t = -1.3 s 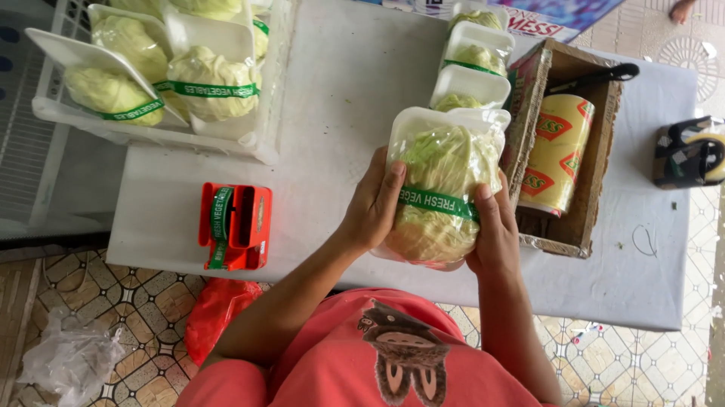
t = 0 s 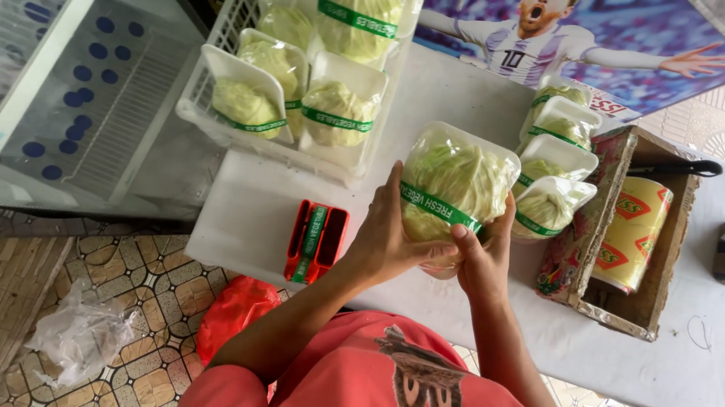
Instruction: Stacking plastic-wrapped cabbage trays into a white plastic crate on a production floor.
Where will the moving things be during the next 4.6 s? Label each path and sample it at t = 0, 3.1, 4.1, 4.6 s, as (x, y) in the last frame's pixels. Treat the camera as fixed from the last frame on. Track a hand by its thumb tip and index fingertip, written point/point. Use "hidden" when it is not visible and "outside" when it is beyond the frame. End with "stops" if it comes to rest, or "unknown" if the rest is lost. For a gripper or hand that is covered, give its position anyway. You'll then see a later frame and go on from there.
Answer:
wrapped cabbage tray with green band: (455, 194) (365, 10) (366, 27) (366, 27)
wrapped cabbage tray with green band: (548, 210) (548, 210) (553, 208) (571, 212)
left hand: (457, 256)/(394, 165) outside (543, 203)/(530, 199) (545, 200)/(535, 208)
right hand: (458, 224)/(504, 179) outside (567, 230)/(570, 225) (586, 242)/(582, 223)

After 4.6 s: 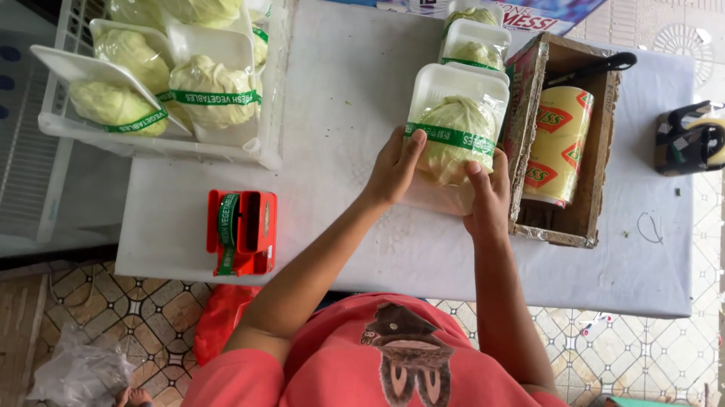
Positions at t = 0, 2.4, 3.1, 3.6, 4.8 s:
wrapped cabbage tray with green band: (455, 136) outside (91, 1) (96, 22) (96, 22)
left hand: (422, 129)/(427, 141) outside outside outside (465, 118)/(443, 100)
right hand: (474, 162)/(477, 145) outside (109, 44)/(155, 18) (297, 107)/(291, 98) (490, 133)/(503, 128)

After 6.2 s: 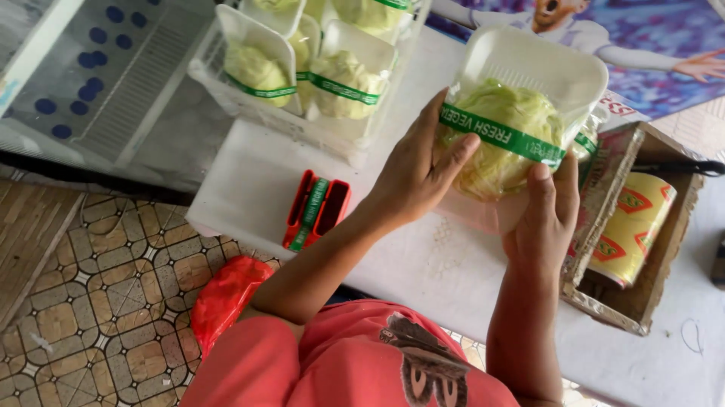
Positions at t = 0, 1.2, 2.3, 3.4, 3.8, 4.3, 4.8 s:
wrapped cabbage tray with green band: (510, 132) (348, 58) (359, 77) stops
wrapped cabbage tray with green band: (585, 145) (585, 145) (585, 145) (570, 127) (580, 136) (585, 162) (600, 166)
left hand: (478, 138)/(451, 87) (338, 86)/(302, 31) (410, 113)/(376, 51) (565, 135)/(533, 117) (579, 139)/(545, 127) (595, 161)/(564, 136) (589, 176)/(563, 131)
right hand: (547, 166)/(552, 134) (345, 91)/(361, 70) (462, 141)/(480, 123) (593, 133)/(598, 140) (602, 147)/(602, 153) (612, 174)/(600, 161) (681, 187)/(620, 147)

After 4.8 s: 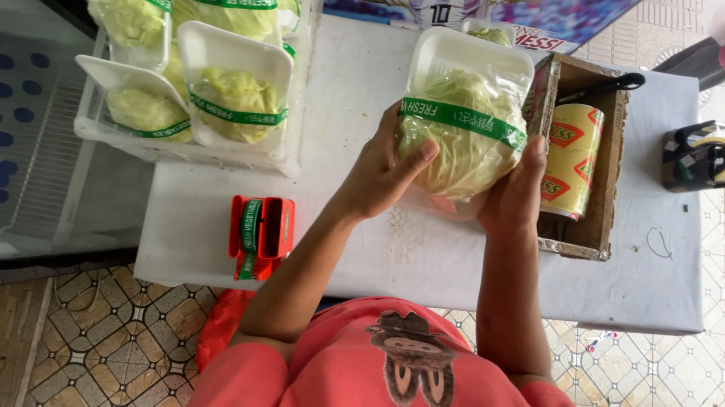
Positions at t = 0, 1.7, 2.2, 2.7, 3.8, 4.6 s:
wrapped cabbage tray with green band: (236, 97) (236, 97) (236, 97) (236, 97) (227, 115) (224, 115)
wrapped cabbage tray with green band: (464, 127) (114, 14) (152, 8) outside outside outside
right hand: (544, 127)/(491, 99) outside outside outside (216, 84)/(216, 74) (201, 84)/(214, 69)

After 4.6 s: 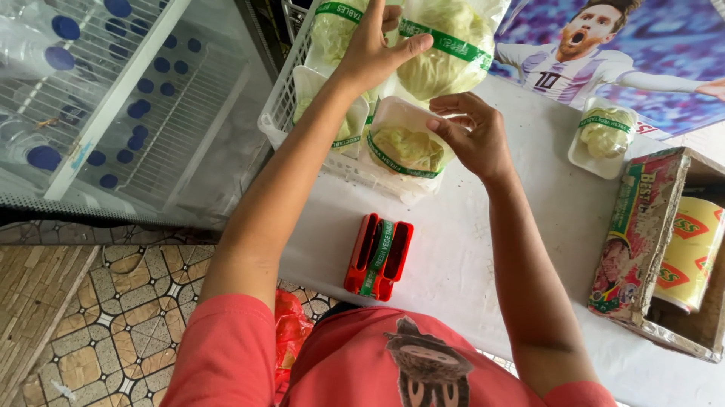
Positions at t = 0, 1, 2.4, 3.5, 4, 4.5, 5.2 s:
wrapped cabbage tray with green band: (445, 47) (461, 34) stops
wrapped cabbage tray with green band: (605, 135) (605, 135) (651, 126) (675, 138) (603, 46) outside outside
left hand: (425, 40)/outside (583, 168)/(589, 148) (584, 153)/(586, 139) (658, 196)/(612, 107) (565, 111)/(515, 16) outside (338, 8)/outside
right hand: (428, 120)/(431, 107) (583, 127)/(572, 132) (717, 129)/(666, 122) outside/(698, 119) (653, 83)/(633, 41) outside (376, 19)/outside

